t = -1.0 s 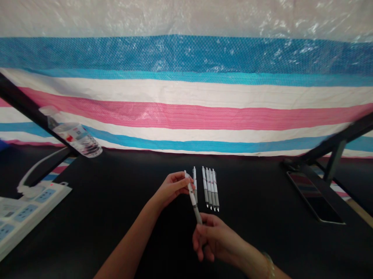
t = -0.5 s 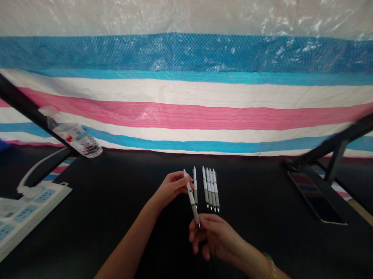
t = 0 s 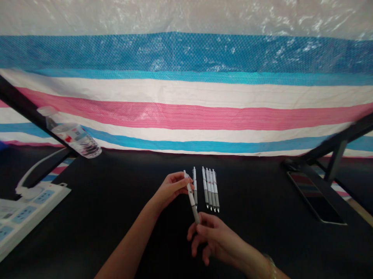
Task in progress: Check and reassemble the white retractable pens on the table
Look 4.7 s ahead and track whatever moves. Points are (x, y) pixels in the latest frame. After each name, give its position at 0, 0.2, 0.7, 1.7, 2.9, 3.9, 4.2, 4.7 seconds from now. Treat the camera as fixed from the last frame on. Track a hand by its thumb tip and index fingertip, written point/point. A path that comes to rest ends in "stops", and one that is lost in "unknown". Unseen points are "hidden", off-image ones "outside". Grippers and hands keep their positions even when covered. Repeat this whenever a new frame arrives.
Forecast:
white retractable pen with gray grip: (192, 198) (191, 199) (194, 198) (193, 195) (188, 186) (190, 187) (196, 188) (195, 187)
left hand: (191, 179)/(192, 183) (192, 179)/(192, 182) (192, 181)/(192, 183) (194, 179)/(189, 170) (190, 174)/(185, 165) (196, 198)/(193, 190) (197, 202)/(200, 193) (198, 210)/(202, 192)
right hand: (196, 225)/(193, 229) (197, 217)/(191, 231) (198, 218)/(197, 238) (203, 208)/(186, 220) (194, 230)/(188, 238) (209, 215)/(197, 208) (206, 214)/(197, 210) (203, 213)/(200, 216)

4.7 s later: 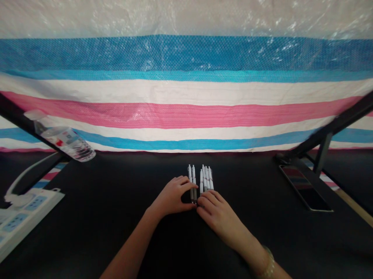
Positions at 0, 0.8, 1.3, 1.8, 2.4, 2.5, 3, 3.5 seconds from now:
white retractable pen with gray grip: (202, 190) (185, 196) (189, 198) (191, 198) (188, 194) (188, 194) (188, 199) (188, 200)
left hand: (195, 207)/(198, 189) (184, 175)/(181, 173) (187, 178)/(188, 176) (192, 180)/(186, 183) (184, 174)/(182, 175) (184, 175)/(183, 175) (187, 177)/(185, 178) (188, 178)/(186, 180)
right hand: (199, 209)/(197, 213) (197, 212)/(194, 208) (197, 214)/(185, 219) (194, 214)/(193, 227) (193, 214)/(192, 227) (194, 213)/(194, 229) (195, 216)/(191, 232) (192, 224)/(189, 230)

